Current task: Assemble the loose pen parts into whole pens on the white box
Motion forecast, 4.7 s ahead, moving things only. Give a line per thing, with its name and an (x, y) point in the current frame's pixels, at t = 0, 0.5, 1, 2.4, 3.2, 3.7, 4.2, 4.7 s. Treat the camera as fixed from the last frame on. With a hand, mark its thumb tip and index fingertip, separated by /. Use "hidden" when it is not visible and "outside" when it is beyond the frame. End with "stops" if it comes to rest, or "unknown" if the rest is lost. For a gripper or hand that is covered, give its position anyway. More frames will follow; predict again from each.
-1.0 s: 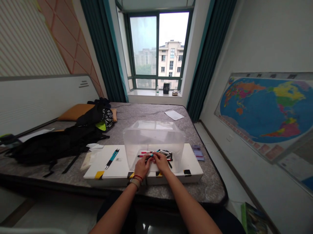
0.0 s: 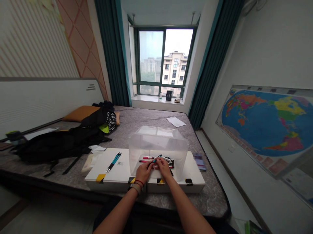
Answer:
right hand: (157, 160)/(155, 160) (157, 160)/(155, 157) (162, 157)/(161, 156) (160, 159)/(160, 159) stops

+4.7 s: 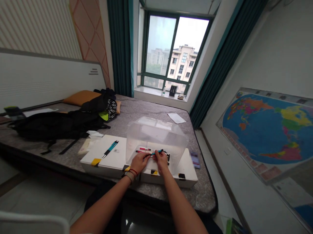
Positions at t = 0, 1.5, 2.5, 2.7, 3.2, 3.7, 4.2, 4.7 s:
teal and black pen: (155, 153) (155, 154) (153, 150) (151, 148) (151, 149) (139, 146) (143, 147) (144, 147)
left hand: (149, 157)/(151, 154) (149, 156)/(150, 156) (147, 156)/(148, 157) (146, 155)/(148, 155) (147, 156)/(148, 153) (141, 152)/(142, 150) stops
right hand: (156, 151)/(156, 153) (156, 151)/(156, 153) (149, 155)/(149, 157) (147, 155)/(148, 162) (144, 158)/(146, 164) (152, 149)/(156, 152) (166, 147)/(164, 147) (163, 150)/(162, 151)

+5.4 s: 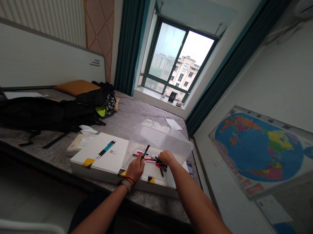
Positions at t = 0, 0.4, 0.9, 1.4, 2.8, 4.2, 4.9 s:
teal and black pen: (145, 153) (145, 152) (145, 153) (145, 152) (148, 152) (152, 153) (152, 156)
right hand: (162, 157)/(162, 159) (161, 157)/(160, 159) (161, 158)/(160, 158) (162, 158)/(162, 158) (155, 145)/(154, 144) (158, 148)/(159, 150) (159, 151)/(161, 155)

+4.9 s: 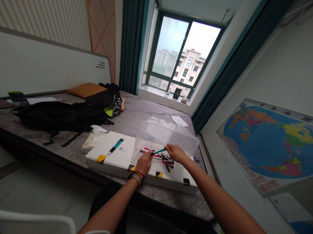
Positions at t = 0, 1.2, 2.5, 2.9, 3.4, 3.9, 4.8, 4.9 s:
teal and black pen: (158, 152) (160, 153) (129, 160) (107, 144) (114, 144) (111, 141) (114, 145) (114, 145)
left hand: (152, 156)/(154, 153) (156, 157)/(155, 153) (121, 171)/(122, 166) (101, 146)/(100, 146) (108, 148)/(109, 146) (108, 147)/(108, 146) (111, 146)/(110, 148) (112, 146)/(112, 147)
right hand: (165, 147)/(167, 152) (172, 146)/(164, 146) (158, 162)/(157, 164) stops

